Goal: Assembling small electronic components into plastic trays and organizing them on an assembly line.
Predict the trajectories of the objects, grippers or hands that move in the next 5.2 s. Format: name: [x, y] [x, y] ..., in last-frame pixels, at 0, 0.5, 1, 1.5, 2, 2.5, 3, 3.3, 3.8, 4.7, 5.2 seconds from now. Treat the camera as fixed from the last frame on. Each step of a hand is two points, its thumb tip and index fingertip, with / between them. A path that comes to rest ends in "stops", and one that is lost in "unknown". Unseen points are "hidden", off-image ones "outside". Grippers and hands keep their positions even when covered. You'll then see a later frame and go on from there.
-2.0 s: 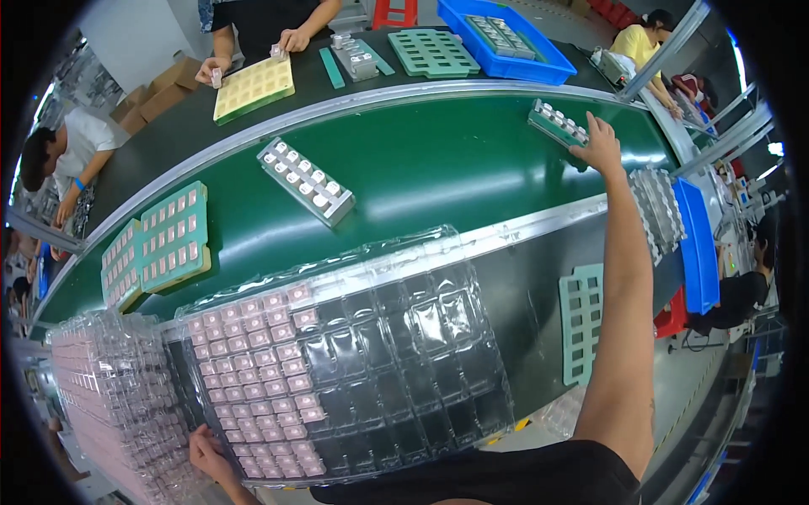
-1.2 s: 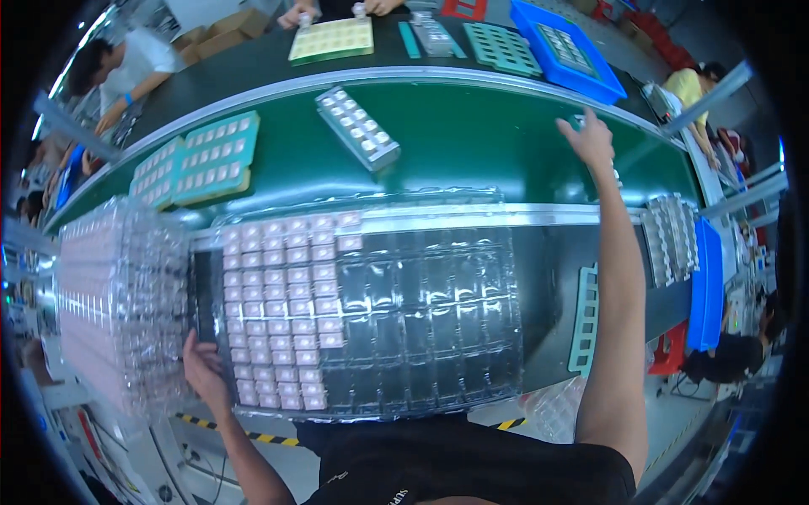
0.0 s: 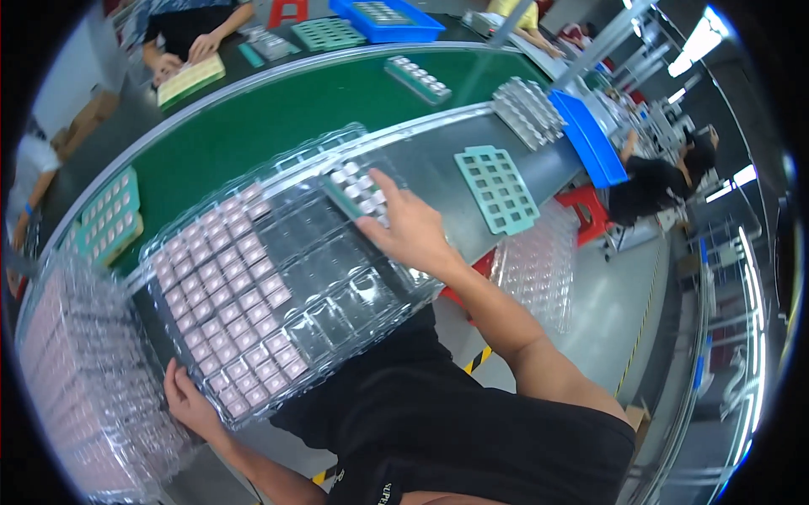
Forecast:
pair of green strips: [346, 208] [356, 224] [362, 185] [343, 243] [287, 267] [266, 301] [271, 288] [429, 113] [432, 21] hidden hidden
left hand: [178, 373]/[171, 361] [173, 375]/[168, 362] [176, 376]/[171, 362] [175, 376]/[169, 361] [207, 379]/[189, 351] [279, 311]/[262, 277] [274, 294]/[262, 264] [248, 293]/[244, 266] [181, 322]/[187, 306] [227, 333]/[283, 328] [383, 279]/[375, 260]
right hand: [366, 219]/[379, 171] [388, 204]/[380, 207] [380, 206]/[385, 191] [381, 237]/[375, 225] [327, 288]/[312, 264] [313, 313]/[282, 287] [350, 298]/[313, 261] [447, 141]/[432, 140] [444, 26]/[434, 35] [404, 195]/[394, 181] [415, 233]/[411, 216]

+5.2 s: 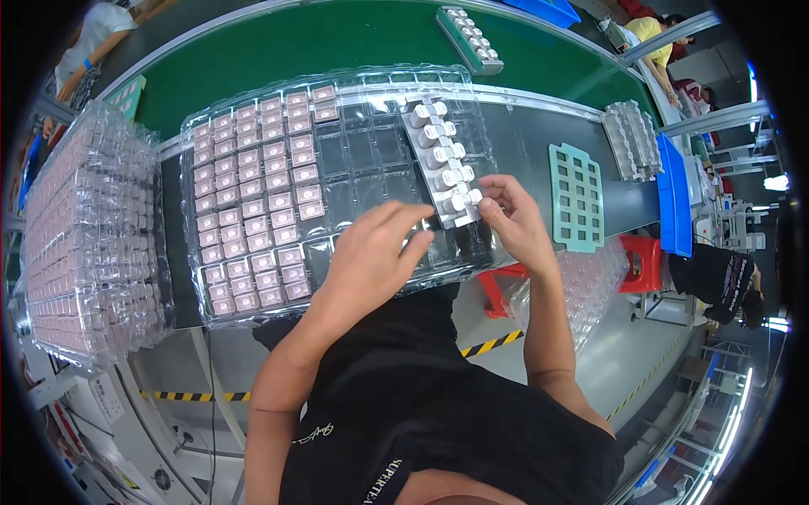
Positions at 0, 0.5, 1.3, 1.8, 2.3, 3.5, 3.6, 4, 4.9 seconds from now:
small pink component: [474, 197] [431, 213] [343, 247] [316, 256] hidden hidden hidden hidden hidden
left hand: [427, 235]/[427, 211] [453, 188]/[451, 180] [321, 293]/[327, 282] [317, 291]/[317, 285] [319, 288]/[324, 282] [307, 292]/[316, 284] [307, 290]/[316, 282] [316, 286]/[320, 281] [304, 289]/[315, 285]
right hand: [479, 202]/[481, 183] [467, 171]/[463, 166] [348, 251]/[344, 231] [326, 255]/[314, 246] [342, 246]/[331, 237] [326, 264]/[327, 256] [325, 261]/[326, 253] [322, 244]/[320, 238] [322, 247]/[320, 242]

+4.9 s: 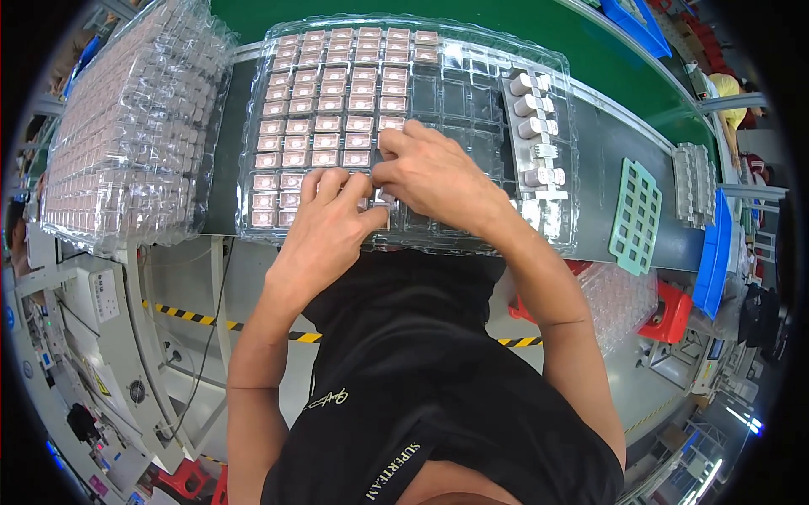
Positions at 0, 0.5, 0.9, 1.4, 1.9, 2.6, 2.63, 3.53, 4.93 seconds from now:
small pink component: [384, 196] [424, 125] [395, 149] [383, 155] [390, 154] stops
small pink component: hidden hidden hidden hidden hidden [528, 178] [528, 178] [397, 206] [386, 221]
small pink component: hidden hidden hidden hidden hidden [549, 176] [547, 176] [523, 168] [386, 200]
left hand: [358, 221]/[370, 221] [387, 207]/[392, 199] [390, 208]/[390, 202] [364, 193]/[366, 190] [383, 186]/[382, 185] [464, 170]/[468, 159] [485, 176]/[487, 163] [386, 217]/[392, 196] [366, 210]/[374, 200]
right hand: [389, 182]/[389, 177] [425, 131]/[419, 121] [412, 143]/[398, 137] [392, 148]/[382, 139] [446, 157]/[447, 140] [546, 175]/[551, 169] [544, 176]/[549, 170] [539, 163]/[537, 150] [409, 208]/[396, 201]

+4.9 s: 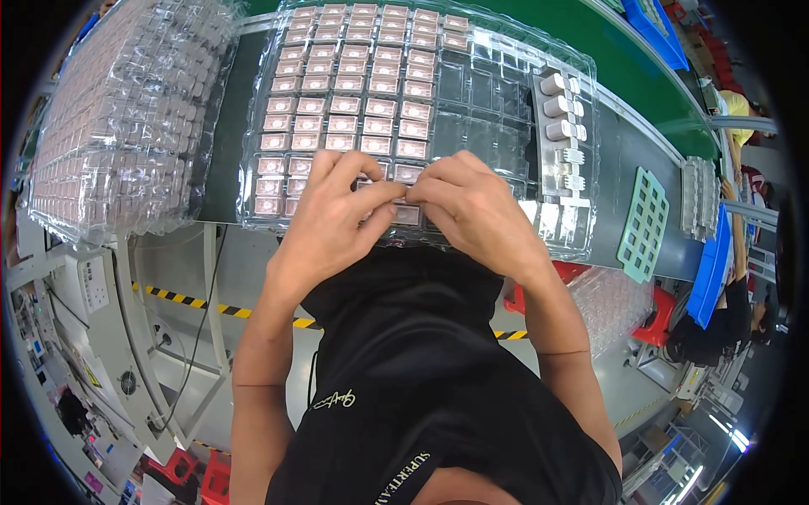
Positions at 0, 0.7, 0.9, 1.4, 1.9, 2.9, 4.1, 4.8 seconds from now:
small pink component: hidden [549, 107] [549, 107] [535, 101] [448, 32] [444, 46] hidden hidden
small pink component: hidden [569, 110] [567, 109] [573, 115] [611, 120] [603, 118] hidden hidden
small pink component: hidden hidden hidden hidden hidden hidden [436, 129] [460, 77]
small pink component: hidden hidden hidden hidden hidden hidden [583, 133] [510, 72]
left hand: [383, 204]/[393, 193] [452, 131]/[458, 125] [511, 109]/[512, 96] [539, 109]/[523, 96] [444, 31]/[438, 21] [442, 48]/[438, 44] [443, 124]/[449, 115] [444, 74]/[444, 71]
right hand: [430, 205]/[418, 196] [584, 129]/[582, 122] [572, 117]/[570, 113] [574, 112]/[571, 117] [622, 121]/[608, 116] [613, 118]/[599, 114] [567, 131]/[561, 132] [520, 67]/[512, 56]

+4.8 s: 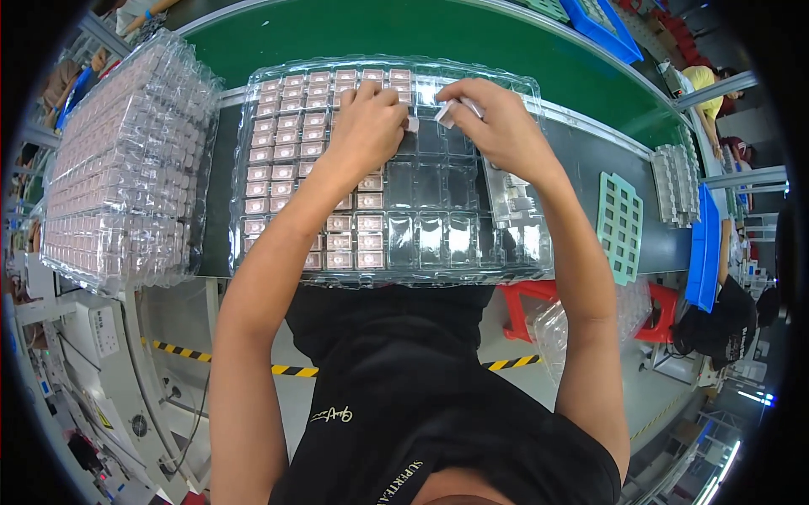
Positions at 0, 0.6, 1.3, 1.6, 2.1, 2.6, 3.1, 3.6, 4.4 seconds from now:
small pink component: [446, 114] [445, 102] [398, 124] [399, 130] [401, 140] hidden hidden hidden hidden
small pink component: hidden hidden hidden hidden hidden hidden [516, 116] [511, 108] [460, 118]
left hand: [396, 125]/[396, 122] [404, 117]/[401, 110] [362, 116]/[363, 108] [394, 136]/[397, 129] [350, 107]/[364, 105] [400, 131]/[398, 125] [504, 160]/[498, 150] [407, 168]/[408, 162] [390, 167]/[392, 164]
right hand: [453, 107]/[447, 97] [450, 102]/[440, 89] [407, 122]/[394, 121] [426, 124]/[405, 109] [406, 141]/[394, 124] [508, 119]/[509, 102] [512, 117]/[518, 117] [509, 106]/[513, 112] [467, 120]/[460, 104]

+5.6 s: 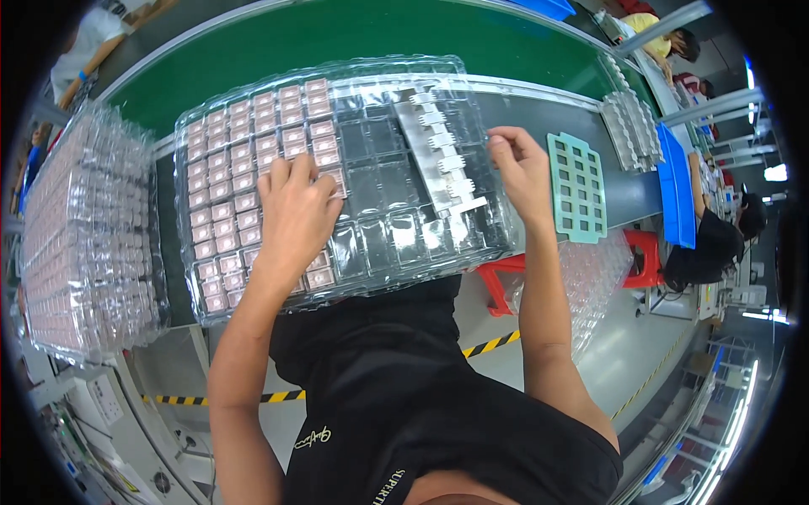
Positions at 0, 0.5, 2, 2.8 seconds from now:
metal fixture with components: [437, 151] [441, 146] [621, 134] [635, 133]
left hand: [335, 198]/[331, 192] [234, 184]/[232, 176] [145, 252]/[154, 247] [158, 243]/[165, 237]
right hand: [494, 138]/[490, 133] [414, 156]/[442, 132] [618, 124]/[636, 123] [584, 76]/[601, 70]

